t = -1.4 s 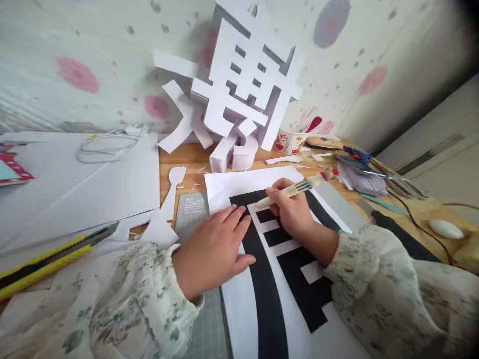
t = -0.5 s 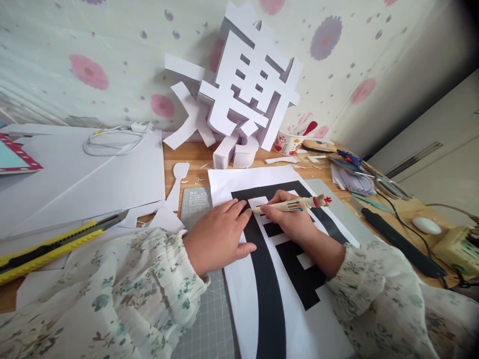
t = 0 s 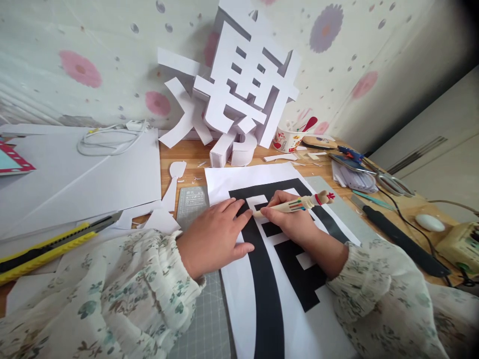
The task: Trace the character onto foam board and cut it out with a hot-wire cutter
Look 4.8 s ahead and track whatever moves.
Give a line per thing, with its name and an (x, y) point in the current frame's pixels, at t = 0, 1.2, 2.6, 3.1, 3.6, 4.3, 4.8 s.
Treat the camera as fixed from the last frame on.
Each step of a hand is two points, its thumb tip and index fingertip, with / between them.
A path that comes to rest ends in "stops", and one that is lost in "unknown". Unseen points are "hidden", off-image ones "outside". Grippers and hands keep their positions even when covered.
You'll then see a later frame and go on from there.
cream multicolor pen with red figure topper: (295, 204) (303, 208) (307, 224) (315, 222) (318, 238) (319, 242) (322, 247)
right hand: (261, 210)/(276, 213) (271, 211)/(283, 216) (271, 226)/(289, 231) (278, 226)/(292, 231) (277, 236)/(292, 242) (276, 240)/(292, 248) (280, 247)/(297, 255)

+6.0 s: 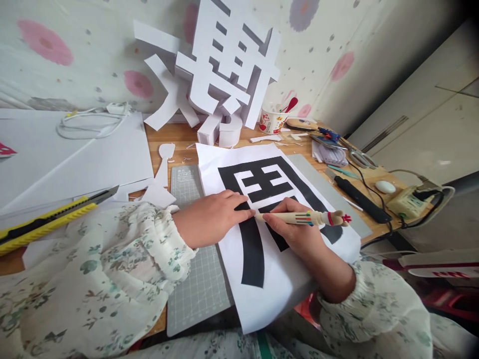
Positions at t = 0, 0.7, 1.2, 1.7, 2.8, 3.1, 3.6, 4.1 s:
cream multicolor pen with red figure topper: (302, 218) (308, 229) (311, 242) (310, 239) (315, 244) (317, 246) (319, 249) (320, 254)
left hand: (235, 214)/(252, 213) (235, 216)/(256, 218) (232, 216)/(256, 219) (233, 216)/(256, 221) (233, 218)/(261, 227) (230, 218)/(260, 227) (242, 226)/(261, 228) (241, 231)/(260, 234)
right hand: (263, 215)/(279, 223) (265, 224)/(280, 233) (267, 232)/(278, 238) (267, 229)/(278, 236) (270, 237)/(282, 245) (271, 240)/(284, 248) stops

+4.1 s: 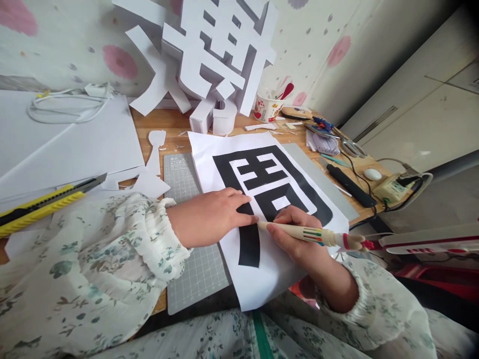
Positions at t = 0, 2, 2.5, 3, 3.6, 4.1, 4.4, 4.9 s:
cream multicolor pen with red figure topper: (312, 234) (327, 266) (330, 272) (325, 277) (333, 286) (333, 286) (339, 271) (311, 278)
left hand: (237, 218)/(255, 219) (232, 218)/(259, 229) (238, 254)/(257, 231) (238, 265)/(253, 232) (241, 262)/(255, 233) (236, 263)/(254, 232) (234, 268)/(256, 233) (234, 268)/(257, 233)
right hand: (267, 225)/(280, 234) (272, 250)/(284, 260) (274, 251)/(285, 261) (273, 253)/(283, 264) (273, 266)/(288, 278) (273, 272)/(291, 285) (275, 267)/(287, 271) (255, 277)/(268, 278)

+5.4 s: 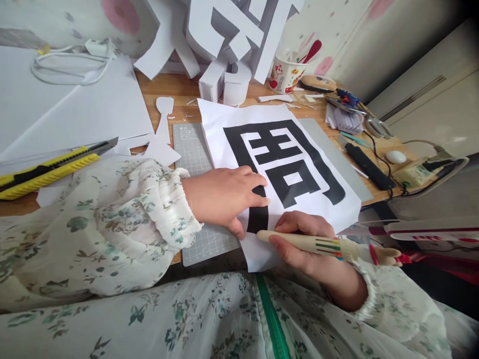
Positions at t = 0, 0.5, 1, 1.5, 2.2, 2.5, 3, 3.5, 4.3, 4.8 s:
cream multicolor pen with red figure topper: (328, 246) (338, 240) (344, 213) (310, 217) (308, 217) (311, 215) (310, 214) (311, 222) (311, 221) (313, 203)
left hand: (240, 235)/(265, 204) (240, 235)/(266, 203) (241, 238)/(268, 203) (243, 236)/(264, 205) (242, 240)/(264, 204) (241, 239)/(269, 201) (241, 240)/(267, 202) (239, 238)/(264, 201) (239, 240)/(261, 189) (236, 217)/(239, 219)
right hand: (271, 239)/(286, 248) (278, 235)/(296, 245) (293, 215)/(301, 219) (261, 225)/(276, 230) (259, 222)/(275, 229) (260, 220)/(277, 226) (261, 216)/(276, 223) (259, 224)/(277, 231) (257, 222)/(275, 228) (264, 205)/(278, 213)

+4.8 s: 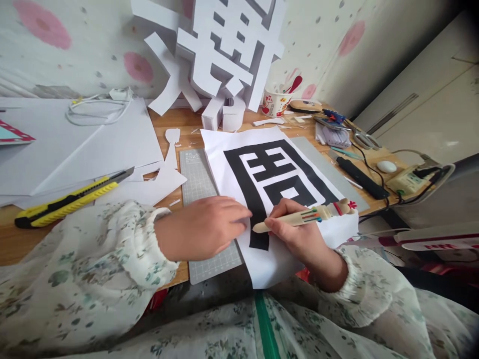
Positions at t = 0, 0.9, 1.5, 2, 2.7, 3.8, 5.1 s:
cream multicolor pen with red figure topper: (307, 216) (301, 223) (301, 222) (309, 217) (301, 208) (301, 210) (298, 208)
left hand: (240, 233)/(242, 234) (237, 249)/(240, 255) (237, 252)/(245, 253) (234, 253)/(243, 252) (241, 244)/(248, 244) (241, 240)/(245, 245) (238, 231)/(244, 233)
right hand: (264, 221)/(278, 227) (259, 220)/(273, 229) (259, 217)/(272, 228) (266, 214)/(276, 222) (258, 210)/(270, 219) (256, 211)/(269, 220) (255, 205)/(266, 215)

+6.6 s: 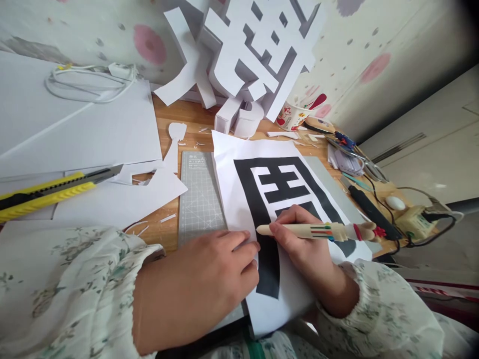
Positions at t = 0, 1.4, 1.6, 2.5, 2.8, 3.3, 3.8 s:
cream multicolor pen with red figure topper: (320, 231) (321, 227) (317, 230) (311, 209) stops
left hand: (243, 281)/(247, 275) (244, 276)/(248, 267) (244, 279)/(249, 269) (246, 281)/(248, 265) stops
right hand: (270, 223)/(282, 234) (271, 220)/(283, 233) (266, 220)/(279, 231) (265, 208)/(277, 216) stops

